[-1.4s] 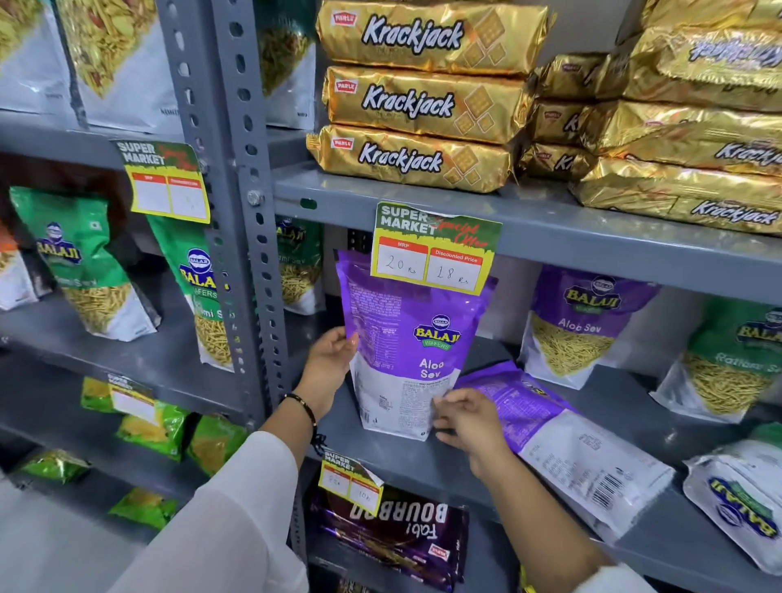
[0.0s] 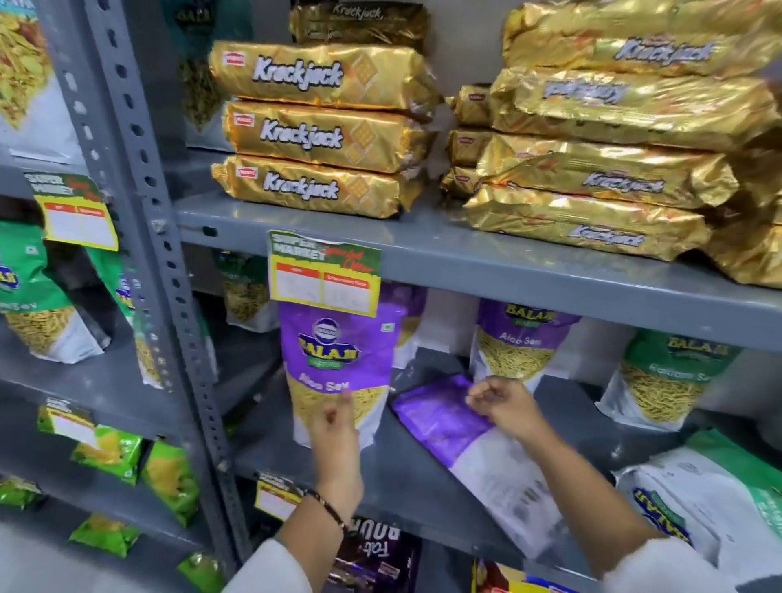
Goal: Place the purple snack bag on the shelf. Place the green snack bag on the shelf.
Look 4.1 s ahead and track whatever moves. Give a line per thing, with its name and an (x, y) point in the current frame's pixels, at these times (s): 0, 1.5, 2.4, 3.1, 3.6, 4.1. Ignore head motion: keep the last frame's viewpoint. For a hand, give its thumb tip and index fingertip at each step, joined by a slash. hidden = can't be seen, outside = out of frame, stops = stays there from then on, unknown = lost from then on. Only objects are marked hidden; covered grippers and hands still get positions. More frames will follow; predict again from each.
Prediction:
purple Balaji Aloo Sev bag: (483, 455) (533, 400) (511, 393) (482, 391) stops
green Balaji Ratlami Sev bag: (709, 507) (709, 507) (709, 507) (709, 507) (678, 496) (723, 493)
left hand: (346, 392)/(347, 406) (490, 391)/(500, 390) (480, 372)/(463, 363) (676, 444)/(668, 441) (663, 448)/(628, 457) (701, 525)/(719, 513)
right hand: (468, 406)/(470, 400) (545, 481)/(548, 440) (556, 430)/(555, 430) outside outside outside

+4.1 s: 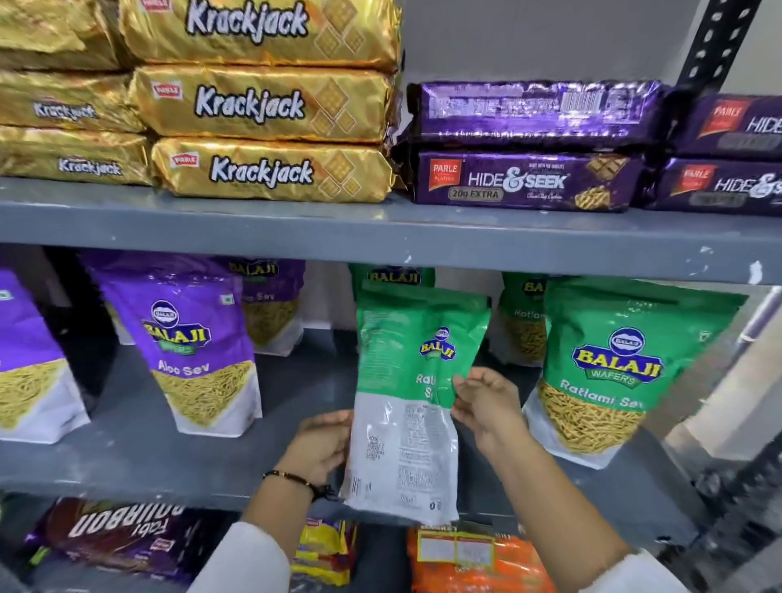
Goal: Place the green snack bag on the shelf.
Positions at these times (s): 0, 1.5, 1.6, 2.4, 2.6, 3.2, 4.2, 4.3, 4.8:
green Balaji Ratlami Sev bag: (409, 397) (385, 362) (382, 361) (374, 363) stops
green Balaji Ratlami Sev bag: (613, 370) (613, 370) (613, 370) (613, 370) (613, 370) (596, 367) (587, 368) stops
left hand: (354, 426)/(366, 412) (324, 374)/(325, 362) (324, 368)/(346, 360) (508, 420)/(507, 391) (533, 422)/(517, 378) (558, 439)/(562, 387) (573, 443)/(560, 393) (573, 445)/(563, 394) (570, 443)/(551, 389)
right hand: (453, 379)/(460, 373) (410, 395)/(412, 370) (411, 386)/(408, 365) (611, 426)/(616, 414) (641, 447)/(644, 415) (632, 453)/(634, 403) (629, 437)/(626, 388) (628, 435)/(625, 388) (628, 440)/(635, 396)

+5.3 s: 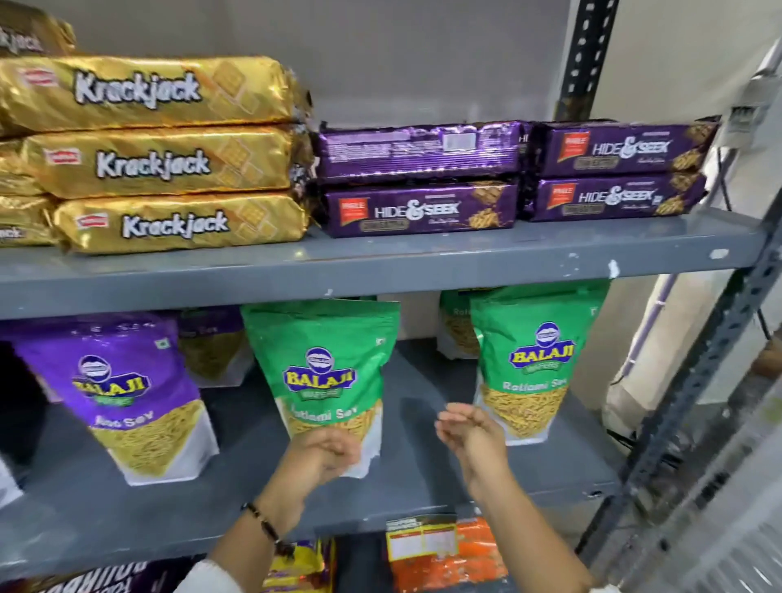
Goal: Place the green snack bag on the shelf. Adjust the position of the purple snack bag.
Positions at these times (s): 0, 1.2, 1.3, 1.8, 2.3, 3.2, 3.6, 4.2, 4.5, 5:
purple Balaji Aloo Sev bag: (128, 397) (128, 397) (128, 397) (128, 397) (128, 397) (128, 397) (152, 398) (139, 402) stops
green Balaji Ratlami Sev bag: (325, 385) (335, 383) (336, 382) (338, 382) (347, 384) stops
left hand: (342, 463)/(354, 445) (301, 455)/(305, 405) (304, 452)/(307, 404) (306, 444)/(309, 403) (286, 456)/(283, 405) (80, 440)/(91, 412) (89, 449)/(103, 410) (92, 465)/(102, 418) (85, 466)/(88, 422) outside
right hand: (446, 428)/(448, 411) (380, 445)/(378, 405) (379, 444)/(379, 405) (383, 444)/(382, 404) (397, 444)/(394, 417) (195, 439)/(210, 419) (174, 427)/(177, 423) (175, 434)/(177, 430) (193, 439)/(204, 428) (57, 474)/(44, 467)

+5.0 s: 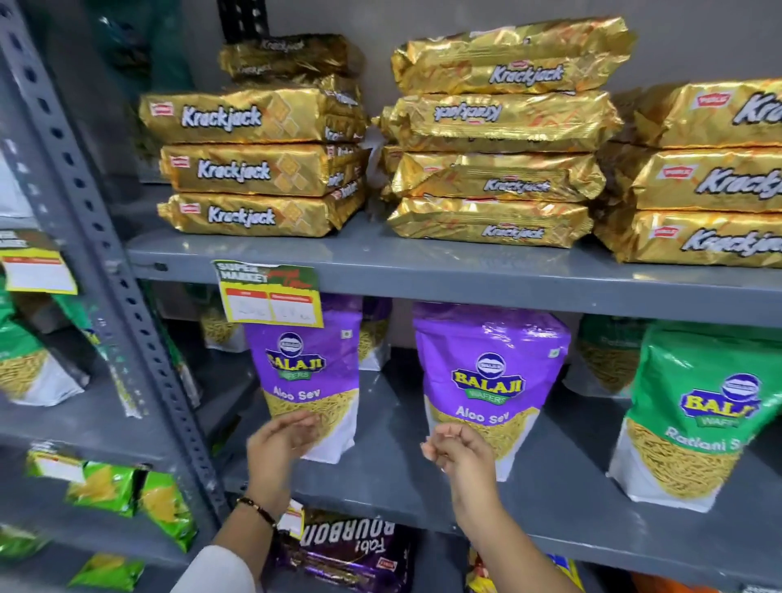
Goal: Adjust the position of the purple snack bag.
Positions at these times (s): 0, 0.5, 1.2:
purple Balaji Aloo Sev bag: (309, 379) (322, 382) (334, 378)
left hand: (305, 430)/(310, 418) (267, 387)/(274, 380) (273, 387)/(282, 379)
right hand: (436, 441)/(436, 434) (346, 416)/(354, 403) (337, 410)/(338, 397)

